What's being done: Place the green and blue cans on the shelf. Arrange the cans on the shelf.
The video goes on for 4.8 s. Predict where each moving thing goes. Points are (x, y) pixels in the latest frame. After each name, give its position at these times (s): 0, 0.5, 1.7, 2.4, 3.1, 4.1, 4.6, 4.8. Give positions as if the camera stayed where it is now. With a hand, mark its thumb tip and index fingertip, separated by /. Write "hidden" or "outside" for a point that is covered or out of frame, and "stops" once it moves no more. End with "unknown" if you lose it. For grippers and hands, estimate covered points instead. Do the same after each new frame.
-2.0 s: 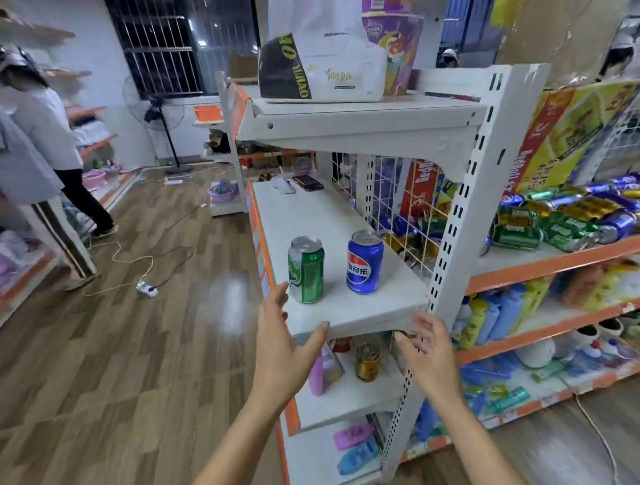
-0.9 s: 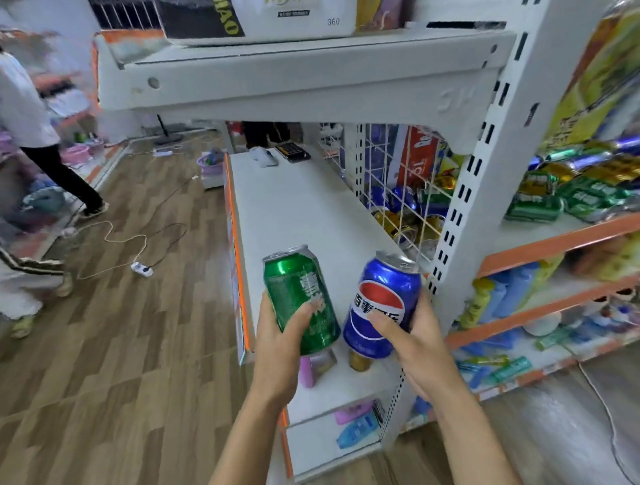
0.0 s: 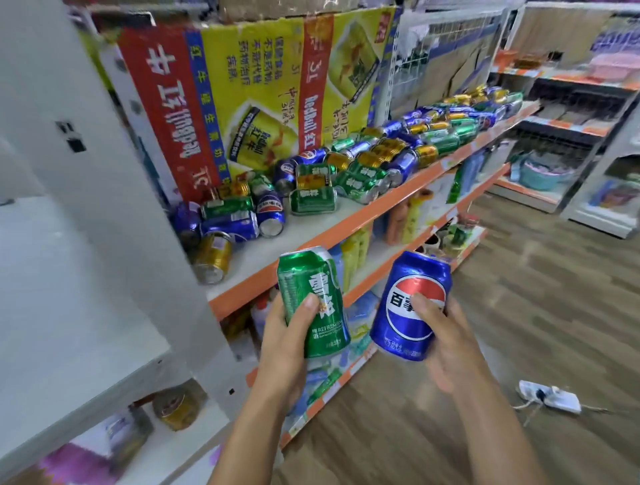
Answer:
green Sprite can: (313, 302) (318, 208) (312, 206) stops
blue Pepsi can: (411, 305) (385, 214) (345, 191) stops
blue Pepsi can: (231, 227) (231, 227) (231, 227) (231, 227) (234, 226) (240, 211) stops
gold Red Bull can: hidden (163, 255) (163, 255) (163, 255) (163, 255) (166, 235) (172, 224) (187, 220)
left hand: (322, 297)/(321, 282) (333, 207)/(309, 196) (317, 159)/(297, 151) (248, 245)/(196, 246) (226, 253)/(204, 244) (185, 243)/(159, 251) (179, 237)/(149, 242) (178, 223)/(158, 223)
right hand: (418, 310)/(400, 274) (376, 209)/(379, 201) (344, 147)/(330, 147) (225, 203)/(212, 194) (225, 231)/(211, 219) (217, 182)/(211, 184) (243, 195)/(228, 184) (227, 184)/(219, 172)

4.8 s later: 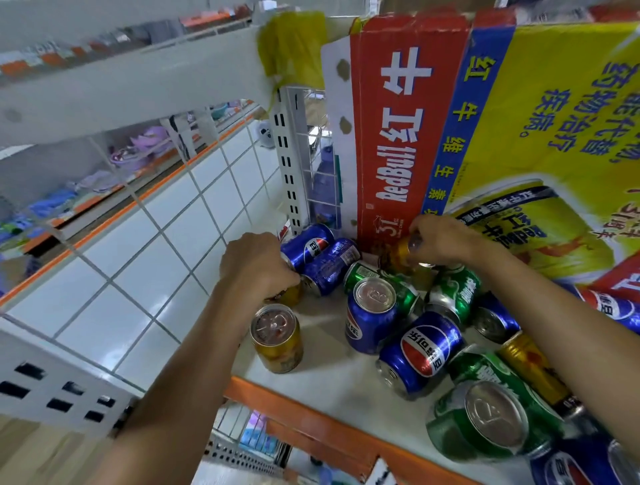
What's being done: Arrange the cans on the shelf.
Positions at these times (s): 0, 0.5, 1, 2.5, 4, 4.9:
gold Red Bull can: (405, 256) (416, 260) hidden (423, 258) stops
blue Pepsi can: (331, 267) (331, 267) (331, 267) (360, 232) (356, 228) (356, 228)
green Sprite can: (385, 285) (385, 285) (385, 285) (385, 285) (378, 261) (367, 261)
green Sprite can: (453, 294) (453, 294) (453, 294) (453, 294) (479, 271) (479, 266)
left hand: (293, 273)/(273, 261) (294, 242)/(276, 267) (309, 258)/(296, 246) (362, 257)/(376, 246) (367, 242)/(359, 244) (441, 357)/(408, 332)
right hand: (402, 261)/(412, 236) (397, 259)/(415, 241) (358, 251)/(335, 239) (413, 237)/(417, 228) (497, 242)/(515, 278) (527, 379)/(531, 340)

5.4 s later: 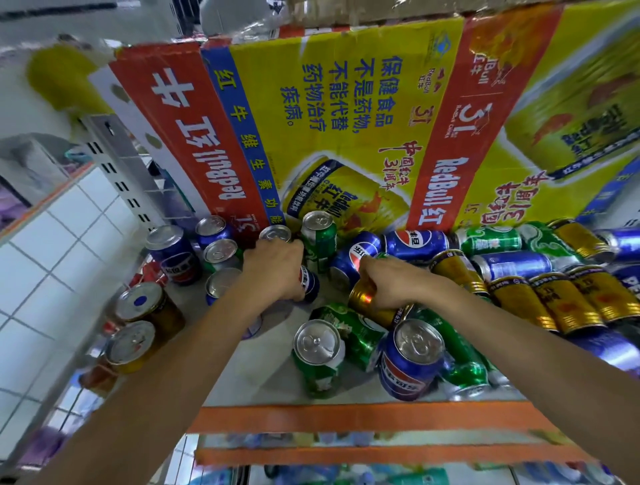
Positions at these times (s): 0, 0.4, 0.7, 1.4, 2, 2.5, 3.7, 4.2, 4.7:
blue Pepsi can: (298, 284) (281, 295) (271, 274) stops
gold Red Bull can: (375, 301) (379, 296) (365, 286) stops
green Sprite can: (352, 333) (352, 333) (352, 333) (350, 329) (330, 294) (341, 290) stops
green Sprite can: hidden hidden hidden (410, 275) (404, 272) (427, 263) (440, 255) stops
blue Pepsi can: (355, 257) (355, 257) (355, 257) (355, 257) (355, 257) (365, 249) (360, 251) (341, 257) (342, 247)
blue Pepsi can: (416, 243) (416, 243) (416, 243) (416, 243) (416, 243) (416, 243) (415, 240) (400, 242) (404, 235)
left hand: (301, 296)/(292, 259) (301, 282)/(304, 251) (334, 308)/(335, 294) (325, 325)/(339, 294) (339, 293)/(324, 260) (361, 248)/(334, 252) (353, 259)/(337, 252) (356, 249)/(343, 225) (361, 257)/(350, 223)
right hand: (369, 302)/(363, 274) (377, 299)/(367, 270) (375, 291)/(379, 276) (422, 273)/(416, 252) (407, 298)/(398, 252) (403, 263)/(404, 229) (384, 231)/(398, 224) (397, 229)/(397, 223) (395, 222)/(402, 221)

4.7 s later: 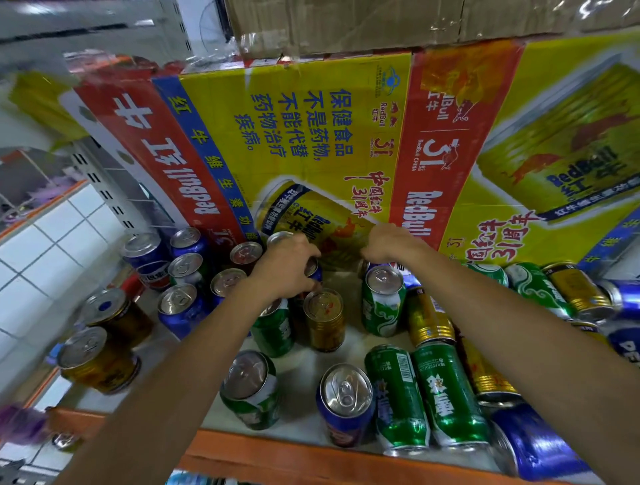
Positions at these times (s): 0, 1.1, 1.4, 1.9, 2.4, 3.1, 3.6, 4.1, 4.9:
blue Pepsi can: (378, 265) (360, 253) stops
green Sprite can: (397, 398) (397, 398) (407, 415) (401, 401) (369, 337) (371, 357) stops
gold Red Bull can: (430, 317) (430, 317) (432, 317) (429, 316) (423, 298) (415, 286) (420, 277) stops
green Sprite can: (450, 395) (450, 395) (450, 395) (450, 395) (450, 395) (450, 395) (450, 395) (460, 412) (464, 344)
blue Pepsi can: (499, 311) (499, 311) (499, 311) (499, 311) (499, 311) (499, 311) (499, 311) (499, 311) (519, 314)
left hand: (322, 285)/(319, 248) (426, 310)/(413, 286) (424, 442)/(399, 381) (418, 417)/(383, 380) (370, 320)/(349, 331) (363, 358)/(367, 305) (439, 346)/(435, 305) (479, 458)/(472, 364) (448, 317)/(460, 311)
right hand: (368, 251)/(378, 250) (421, 285)/(425, 278) (447, 347)/(412, 290) (442, 341)/(408, 290) (426, 280)/(419, 287) (432, 263)/(431, 257) (469, 280)/(463, 275) (519, 314)/(491, 295) (506, 322)/(495, 293)

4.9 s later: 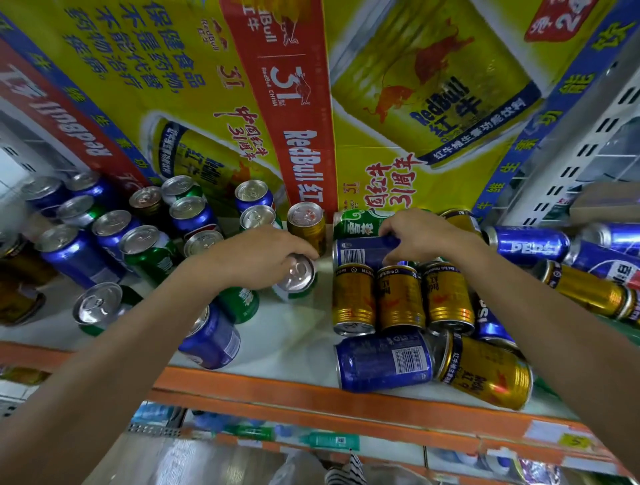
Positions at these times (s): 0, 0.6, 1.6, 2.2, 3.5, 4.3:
green Sprite can: (296, 276) (289, 271) (301, 262) stops
blue Pepsi can: (365, 251) (334, 239) (344, 240) stops
green Sprite can: (361, 223) hidden (386, 231) (383, 228) (360, 222) (354, 208)
green Sprite can: (418, 231) (418, 231) (423, 236) (419, 235) (425, 218) (430, 216)
left hand: (300, 254)/(323, 251) (302, 267)/(301, 224) (381, 242)/(394, 209) (358, 233)/(363, 213) (361, 213)/(372, 195) (351, 317)/(376, 267)
right hand: (378, 263)/(379, 237) (319, 245)/(326, 209) (418, 267)/(423, 206) (413, 259)/(411, 205) (438, 182)/(442, 208) (465, 244)/(440, 233)

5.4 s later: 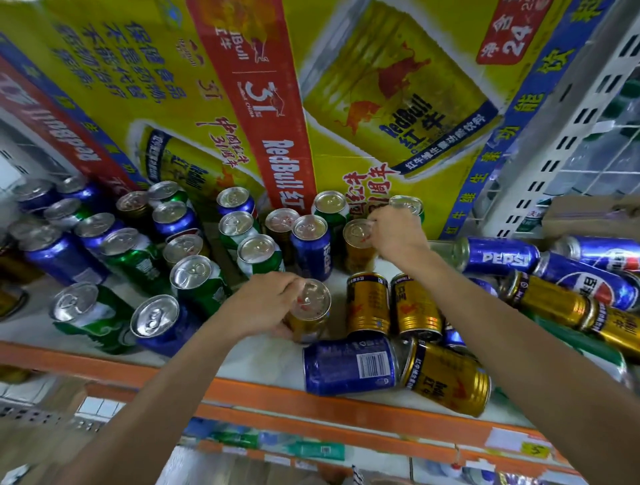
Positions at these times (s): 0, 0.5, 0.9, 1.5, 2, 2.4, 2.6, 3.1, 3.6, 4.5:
gold Red Bull can: (308, 309) (294, 304) stops
gold Red Bull can: (367, 304) (367, 304) (379, 311) (377, 306) (386, 302) stops
gold Red Bull can: (416, 308) (416, 308) (414, 307) (422, 282) (426, 277) (435, 279) stops
blue Pepsi can: (351, 365) (351, 365) (351, 365) (351, 365) (351, 365) (351, 365) (351, 365) (355, 354) (354, 354) (340, 357)
gold Red Bull can: (446, 377) (446, 377) (446, 377) (446, 377) (446, 377) (446, 377) (446, 377) (437, 381) (424, 355) (424, 362)
left hand: (301, 275)/(306, 287) (341, 270)/(341, 243) (385, 330)/(397, 294) (386, 324)/(401, 285) (375, 272)/(367, 286) (378, 270)/(379, 258) (400, 303)/(394, 307) (365, 416)/(371, 336) (377, 380)/(366, 314) (356, 406)/(352, 337)
right hand: (380, 231)/(375, 230) (387, 262)/(382, 236) (404, 336)/(407, 265) (423, 278)/(431, 249) (444, 249)/(451, 275) (443, 277)/(435, 255) (414, 367)/(418, 329) (400, 390)/(408, 335) (390, 373)/(407, 308) (415, 369)/(416, 311)

